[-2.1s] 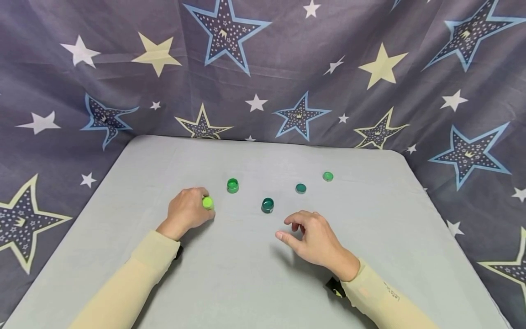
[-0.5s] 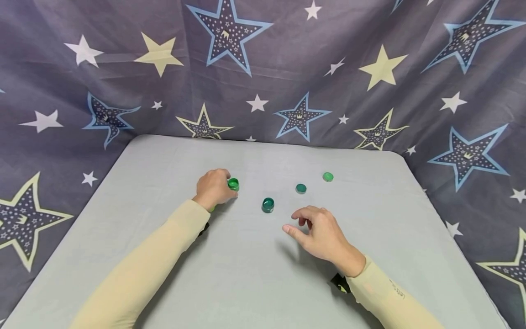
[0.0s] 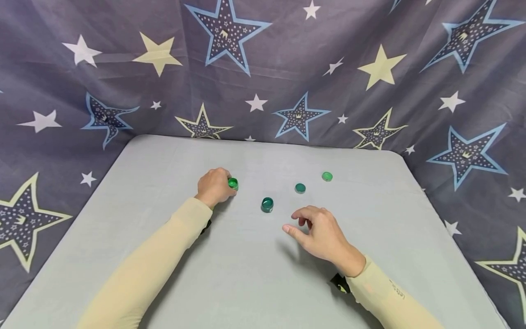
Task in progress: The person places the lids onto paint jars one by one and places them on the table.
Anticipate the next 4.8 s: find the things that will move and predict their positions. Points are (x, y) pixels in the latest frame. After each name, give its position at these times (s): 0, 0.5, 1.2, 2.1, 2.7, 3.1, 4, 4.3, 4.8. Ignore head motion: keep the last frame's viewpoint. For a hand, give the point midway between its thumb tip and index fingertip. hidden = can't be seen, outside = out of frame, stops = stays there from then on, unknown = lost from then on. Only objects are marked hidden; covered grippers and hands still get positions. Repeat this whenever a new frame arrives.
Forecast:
small green paint jar: (233, 184) (234, 184) (236, 189) (239, 199) (238, 208) (239, 213) stops
left hand: (227, 187) (229, 188) (232, 193) (235, 203) (235, 213) (236, 217) stops
right hand: (281, 223) (284, 220) (296, 207) (311, 186) (317, 178) stops

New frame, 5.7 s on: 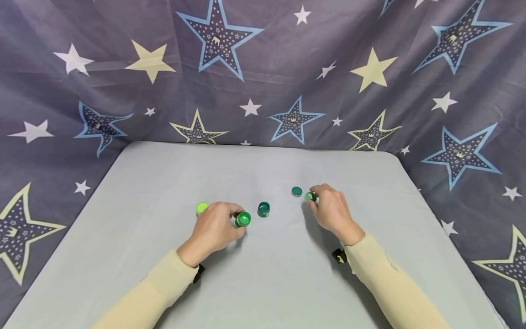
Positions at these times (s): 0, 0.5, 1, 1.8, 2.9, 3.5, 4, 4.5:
small green paint jar: (242, 219) (244, 221) (246, 223) (251, 225) (258, 231) (260, 235) stops
green jar lid: (311, 196) (302, 206) (295, 214) (289, 222) (280, 228) (275, 230) (269, 235) (268, 237)
left hand: (238, 224) (240, 225) (242, 227) (247, 229) (254, 233) (256, 238) (257, 241) (256, 243)
right hand: (302, 195) (292, 205) (286, 213) (280, 221) (271, 228) (266, 231) (261, 235) (260, 236)

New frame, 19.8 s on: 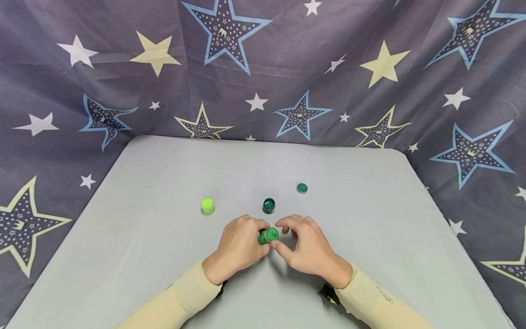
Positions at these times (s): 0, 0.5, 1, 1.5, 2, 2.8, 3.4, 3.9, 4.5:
small green paint jar: (264, 237) (257, 232) (240, 222) (223, 218) (226, 218) hidden hidden (223, 217) (223, 217)
green jar lid: (272, 234) (262, 228) (244, 219) (224, 215) (227, 214) hidden hidden (223, 213) (223, 213)
left hand: (264, 239) (256, 233) (237, 224) (220, 221) (215, 220) (239, 214) (255, 204) (260, 203) (262, 212)
right hand: (268, 234) (271, 230) (276, 228) (284, 224) (287, 223) (286, 221) (290, 214) (292, 206) (294, 199)

